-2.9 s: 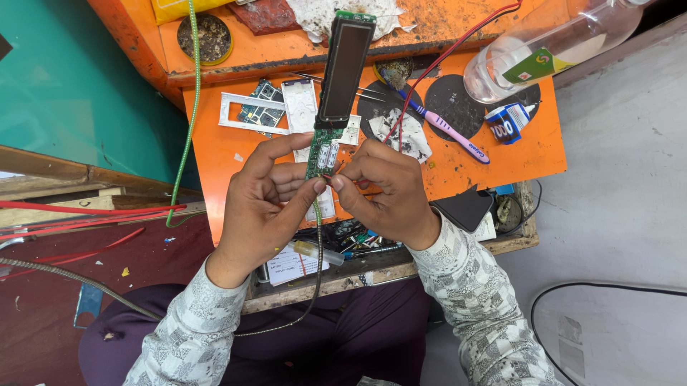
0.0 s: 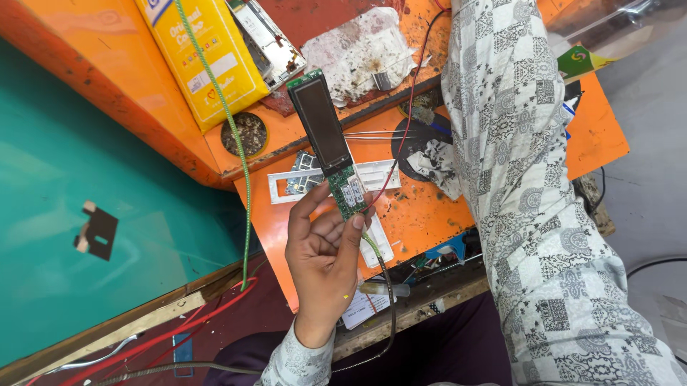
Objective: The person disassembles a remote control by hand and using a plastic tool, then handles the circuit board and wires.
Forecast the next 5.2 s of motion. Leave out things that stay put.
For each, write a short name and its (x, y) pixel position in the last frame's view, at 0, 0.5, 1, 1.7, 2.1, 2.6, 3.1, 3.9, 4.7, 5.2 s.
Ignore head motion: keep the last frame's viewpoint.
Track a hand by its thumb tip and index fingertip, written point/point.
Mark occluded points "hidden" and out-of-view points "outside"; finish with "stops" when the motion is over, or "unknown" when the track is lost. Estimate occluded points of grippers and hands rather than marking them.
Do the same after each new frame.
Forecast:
long green circuit board with display: (326, 145) (330, 152) (336, 184) (358, 177) (360, 173) (357, 175) (357, 177) (354, 182) stops
red and black test leads: (410, 107) (410, 107) (410, 107) (429, 108) (432, 102) (428, 109) (424, 112) (412, 160) (406, 163) (400, 167)
braided green charging cable: (390, 292) (399, 316) (412, 363) (428, 332) (425, 332) (429, 333) (431, 333) (427, 334) (427, 330) (430, 329)
left hand: (359, 221)/(330, 185) (362, 229)/(332, 193) (372, 262)/(336, 221) (390, 247)/(353, 210) (391, 248)/(354, 211) (391, 250)/(353, 213) (391, 250)/(354, 213) (388, 251)/(349, 216) stops

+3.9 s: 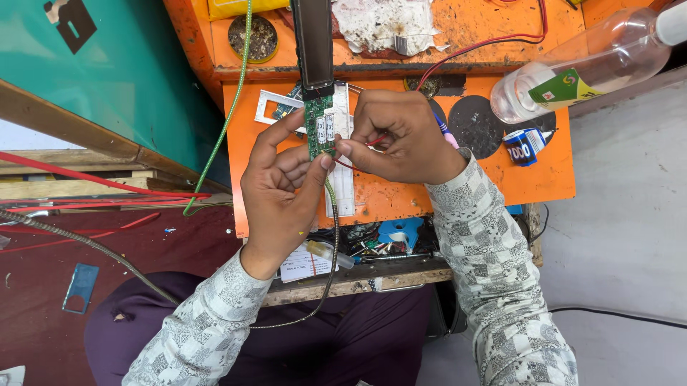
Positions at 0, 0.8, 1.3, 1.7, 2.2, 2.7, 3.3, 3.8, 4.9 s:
long green circuit board with display: (317, 75) (315, 73) (313, 72) (313, 72) (312, 75) (313, 78) (305, 73) (310, 74) (330, 82)
red and black test leads: (378, 139) (372, 140) (366, 141) (366, 141) (365, 142) (368, 145) (366, 157) (368, 157) (373, 132)
right hand: (339, 148)/(365, 148) (338, 143)/(367, 147) (338, 147)/(366, 151) (337, 146)/(367, 150) (337, 149)/(365, 151) (342, 153)/(370, 154) (337, 180)/(383, 155) (338, 171)/(374, 155) (349, 150)/(346, 127)

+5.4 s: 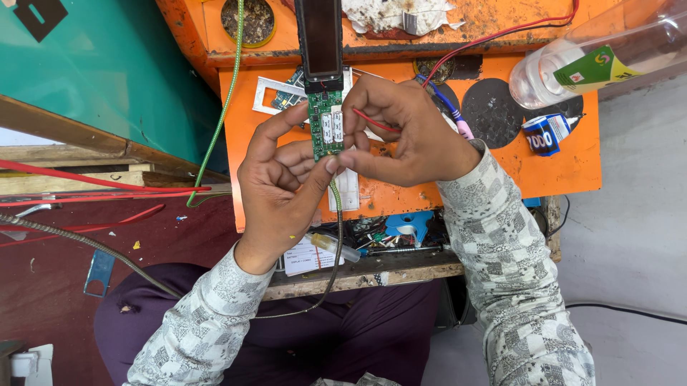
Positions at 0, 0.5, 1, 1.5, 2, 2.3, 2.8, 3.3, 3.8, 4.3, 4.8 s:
long green circuit board with display: (323, 69) (310, 72) (321, 79) (359, 94) (375, 102) (374, 100) (379, 100) (392, 96) (398, 99) (397, 100) (386, 103)
red and black test leads: (376, 123) (368, 129) (378, 118) (397, 100) (412, 105) (413, 106) (413, 110) (427, 87) (426, 99) (424, 100) (412, 112)
braided green charging cable: (340, 244) (329, 249) (324, 251) (328, 255) (319, 268) (320, 269) (305, 270) (307, 267) stops
left hand: (331, 161)/(301, 106) (324, 164)/(290, 98) (325, 169)/(294, 97) (338, 185)/(325, 112) (336, 196)/(335, 122) (337, 194)/(336, 122) (339, 194)/(336, 120) (349, 194)/(353, 148) (348, 194)/(356, 153) (349, 194)/(358, 159) (349, 184)/(353, 171)
right hand: (342, 165)/(351, 135) (341, 177)/(342, 138) (351, 151)/(348, 118) (376, 121)/(353, 97) (376, 145)/(354, 102) (378, 140)/(353, 102) (375, 151)/(356, 101) (374, 110)/(388, 82) (374, 113)/(388, 115) (370, 118)/(386, 118) (356, 135)/(369, 124)

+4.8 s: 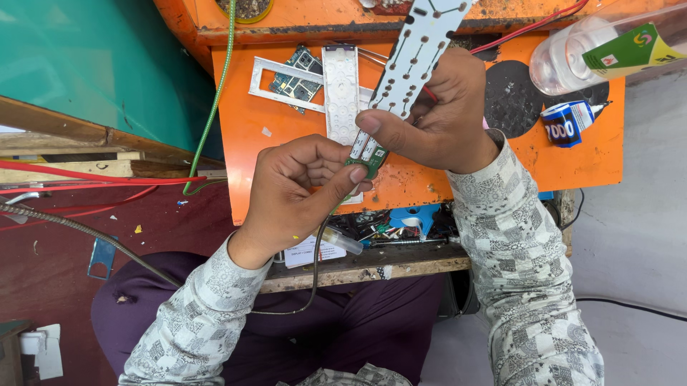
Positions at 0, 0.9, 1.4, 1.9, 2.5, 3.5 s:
long green circuit board with display: (401, 84) (405, 85) (408, 87) (408, 87) (386, 98) (394, 98)
left hand: (358, 174)/(361, 160) (351, 179)/(364, 163) (346, 182)/(364, 164) (347, 182)/(363, 161) (339, 179)/(358, 166) (348, 184)/(364, 164)

